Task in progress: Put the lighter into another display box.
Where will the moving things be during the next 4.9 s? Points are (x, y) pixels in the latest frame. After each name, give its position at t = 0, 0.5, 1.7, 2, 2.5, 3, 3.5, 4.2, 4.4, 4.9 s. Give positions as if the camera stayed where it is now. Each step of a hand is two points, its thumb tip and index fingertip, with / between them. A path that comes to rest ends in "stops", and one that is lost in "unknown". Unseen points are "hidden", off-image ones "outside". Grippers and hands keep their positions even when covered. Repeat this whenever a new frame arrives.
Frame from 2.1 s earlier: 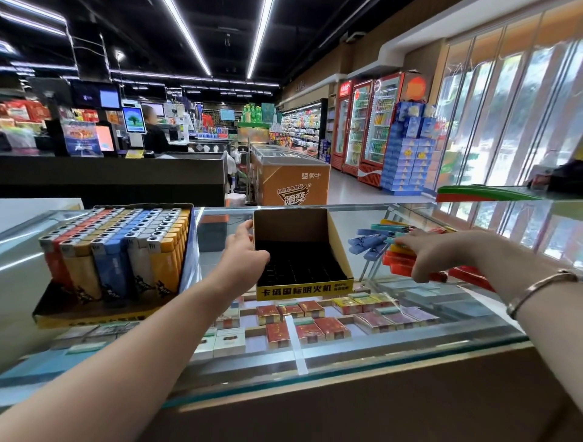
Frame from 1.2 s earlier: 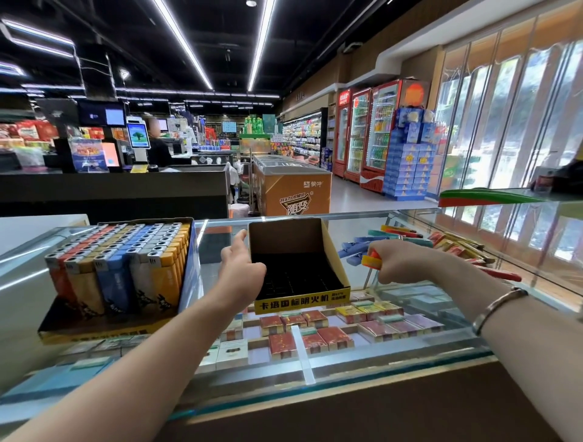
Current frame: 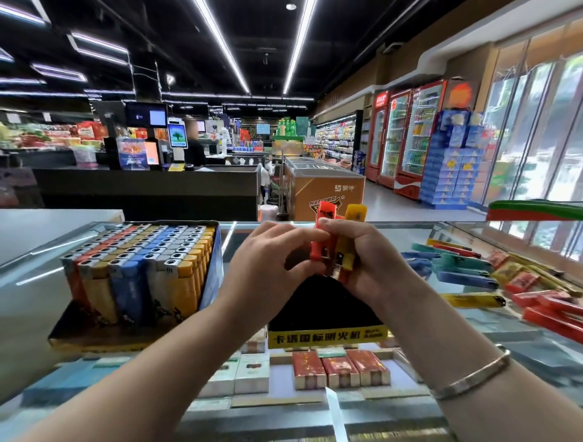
red lighter: (323, 228) (291, 234) hidden hidden hidden hidden hidden hidden hidden hidden
red lighter: hidden (347, 240) (337, 242) (336, 235) (306, 221) (279, 245) (286, 258) (281, 266) (280, 264) (284, 261)
yellow lighter: (349, 237) (369, 223) (363, 236) (366, 234) (352, 241) (379, 225) (368, 226) stops
red lighter: hidden hidden (356, 269) (355, 267) (351, 278) (369, 263) (364, 266) stops
left hand: (325, 260)/(329, 229) (285, 209)/(284, 194) (287, 239)/(289, 226) (331, 247)/(330, 232) (290, 215)/(304, 196) (283, 218)/(288, 208) (291, 241)/(297, 229) (304, 244)/(279, 241) (297, 240)/(282, 234) (281, 233)/(288, 220)
right hand: (314, 224)/(311, 225) (338, 203)/(340, 205) (333, 227)/(330, 213) (335, 213)/(332, 208) (319, 216)/(313, 221) (353, 205)/(354, 208) (338, 206)/(339, 213) stops

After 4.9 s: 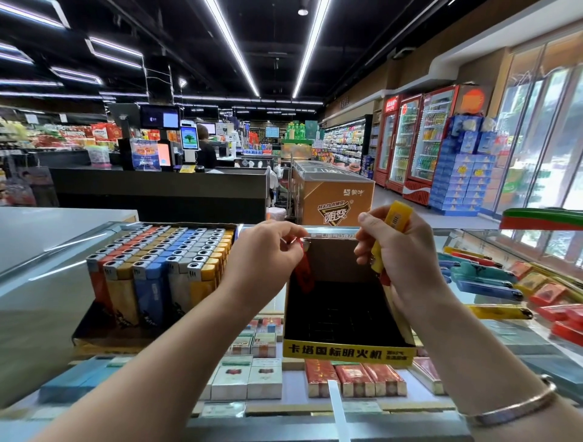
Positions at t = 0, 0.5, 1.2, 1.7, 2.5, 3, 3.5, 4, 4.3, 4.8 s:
red lighter: (303, 266) (300, 252) (278, 283) (290, 246) (298, 251) (302, 244) (290, 247) (287, 244) (297, 260) (293, 262)
yellow lighter: (389, 234) (382, 235) (312, 236) (338, 226) (366, 224) (358, 226) (325, 286) (326, 279) (368, 225) (358, 239)
red lighter: (385, 276) (382, 278) (323, 232) (347, 225) (375, 222) (366, 225) (350, 246) (333, 270) (376, 223) (366, 236)
left hand: (301, 238)/(308, 225) (287, 219)/(307, 213) (295, 240)/(305, 251) (300, 240)/(304, 231) (316, 252)/(311, 241) (319, 236)/(316, 224) (301, 249)/(313, 237) (298, 224)/(300, 214) (324, 245)/(298, 240) (315, 236)/(295, 236)
right hand: (360, 214)/(363, 222) (351, 219)/(352, 224) (296, 246)/(297, 241) (319, 242)/(314, 230) (366, 240)/(361, 240) (359, 240)/(359, 238) (330, 298)/(308, 285) (331, 295)/(312, 287) (371, 237)/(361, 227) (362, 255)/(355, 245)

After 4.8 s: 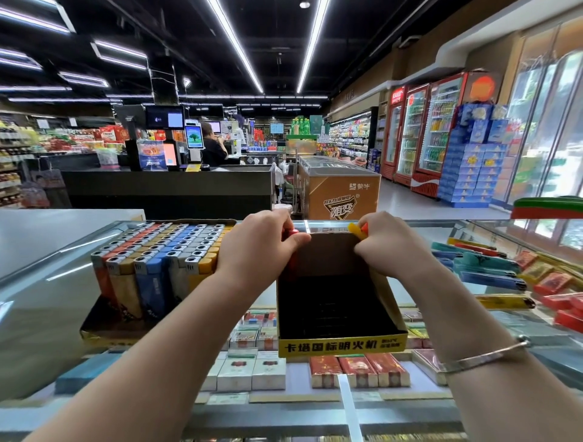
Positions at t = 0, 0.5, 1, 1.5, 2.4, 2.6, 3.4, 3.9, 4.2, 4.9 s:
black and yellow cardboard display box: (334, 296) (328, 295) (327, 292) (323, 291) (321, 291) (321, 292) (319, 290) (323, 291) (325, 289) (348, 296)
red lighter: (291, 255) (292, 241) (291, 249) (283, 243) (283, 260) (284, 261) (288, 258) (290, 256) (292, 254) (299, 258)
yellow lighter: (357, 231) (356, 232) (358, 232) (355, 232) (355, 232) (355, 232) (354, 233) (359, 232) (362, 232) (382, 205)
red lighter: (364, 229) (364, 229) (366, 229) (364, 229) (363, 229) (363, 229) (362, 230) (367, 229) (370, 228) (383, 243)
left hand: (312, 229)/(292, 230) (312, 236)/(293, 221) (280, 217)/(297, 215) (316, 230)/(301, 209) (303, 235)/(293, 235) (302, 233)/(294, 234) (301, 233)/(299, 229) (286, 230)/(293, 229) (292, 230)/(298, 232) (311, 250)/(315, 237)
right hand: (361, 247)/(353, 237) (359, 249)/(352, 237) (363, 251)/(355, 242) (360, 251)/(353, 243) (358, 251)/(352, 241) (356, 251)/(350, 241) (357, 252)/(351, 243) (363, 252)/(353, 240) (370, 252)/(358, 240) (361, 172)/(362, 206)

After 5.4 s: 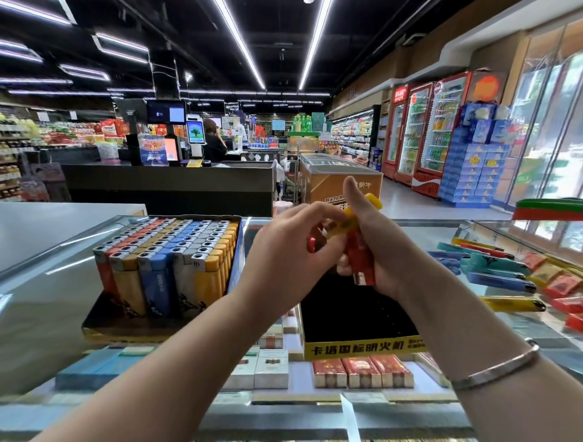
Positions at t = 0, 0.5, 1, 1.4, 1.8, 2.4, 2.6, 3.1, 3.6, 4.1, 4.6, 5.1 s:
black and yellow cardboard display box: (355, 297) (355, 297) (353, 298) (351, 299) (349, 300) (348, 300) (348, 299) (348, 300) (350, 302) (349, 300) (348, 300) (341, 297)
yellow lighter: (355, 214) (315, 239) (324, 243) (321, 255) (322, 254) (319, 257) (321, 256) stops
red lighter: (360, 255) (401, 240) (385, 240) (383, 240) (382, 240) (371, 222) (371, 222) (373, 219) (349, 213) (322, 246) (304, 259) (300, 262)
left hand: (351, 235)/(350, 214) (321, 217)/(315, 219) (329, 228)/(329, 211) (328, 234)/(330, 224) (328, 229)/(331, 227) (325, 225)/(328, 226) (327, 229)/(327, 232) (320, 245)/(330, 233) (356, 241)/(356, 213) (324, 233)/(319, 218) (317, 250)/(322, 236) (309, 250)/(313, 245)
right hand: (344, 177)/(323, 226) (375, 197)/(366, 206) (351, 209)/(347, 220) (350, 210)/(347, 220) (348, 211)/(347, 220) (343, 216)/(341, 225) (344, 216)/(340, 225) (345, 213)/(343, 226) (354, 172)/(337, 196) (351, 215)/(350, 224) (345, 222)/(344, 236) (347, 222)/(345, 236)

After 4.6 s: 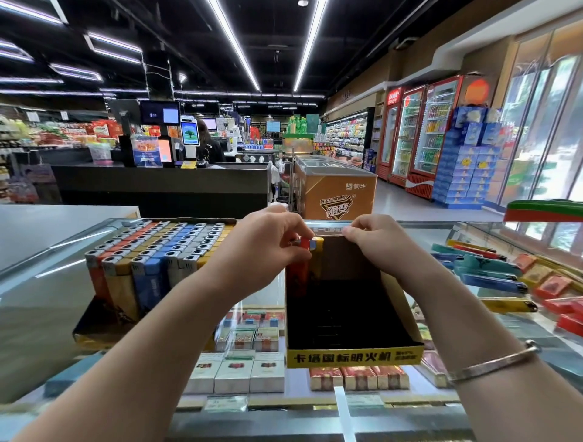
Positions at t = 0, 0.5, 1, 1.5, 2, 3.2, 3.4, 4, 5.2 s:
black and yellow cardboard display box: (344, 303) (337, 300) (343, 296) (343, 296) (343, 296) (343, 296) (343, 296) (343, 296) (325, 302)
teal lighter: hidden hidden hidden hidden hidden hidden hidden (344, 240) (320, 260)
bunch of blue lighters: hidden hidden hidden (414, 271) (403, 267) (440, 250) (440, 226) (379, 205) (366, 223)
left hand: (313, 253)/(318, 239) (305, 253)/(309, 248) (309, 255)/(313, 236) (311, 252)/(319, 232) (310, 253)/(318, 233) (316, 260)/(316, 237) (316, 259)/(315, 236) (362, 253)/(363, 224) (324, 237)/(332, 223)
right hand: (340, 225)/(340, 238) (343, 224)/(340, 239) (427, 229)/(420, 229) (423, 274)/(406, 274) (408, 272)/(401, 272) (466, 264)/(459, 252) (458, 237)/(458, 224) (338, 218)/(345, 219) (362, 250)/(360, 241)

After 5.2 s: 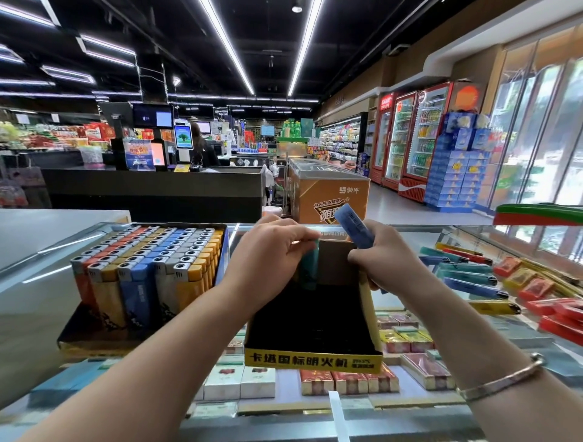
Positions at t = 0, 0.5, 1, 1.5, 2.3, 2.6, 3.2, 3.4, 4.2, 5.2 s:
teal lighter: (309, 264) (310, 265) (306, 265) (306, 265) (306, 265) (306, 265) (306, 265) (306, 265) (318, 265) (322, 263)
blue lighter: hidden hidden hidden (371, 244) (333, 218) (321, 219) (286, 247) (290, 264) (292, 261) (291, 259)
bunch of blue lighters: (355, 228) (354, 227) (353, 228) (402, 203) (386, 207) (376, 212) (361, 205) (316, 218) (325, 220) (324, 222)
left hand: (313, 241)/(321, 227) (314, 235)/(321, 228) (313, 236)/(316, 238) (321, 254)/(321, 219) (315, 220)/(324, 215) (311, 226)/(314, 208) (284, 217)/(300, 208) (288, 232)/(301, 229) (293, 239)/(304, 228) (293, 238)/(304, 231)
right hand: (351, 254)/(349, 245) (349, 254)/(347, 245) (349, 255)/(348, 245) (362, 202)/(369, 204) (355, 203)/(348, 212) (342, 209)/(352, 228) (340, 225)/(344, 224) (313, 234)/(321, 242) (314, 240)/(320, 241) (318, 243)/(322, 245)

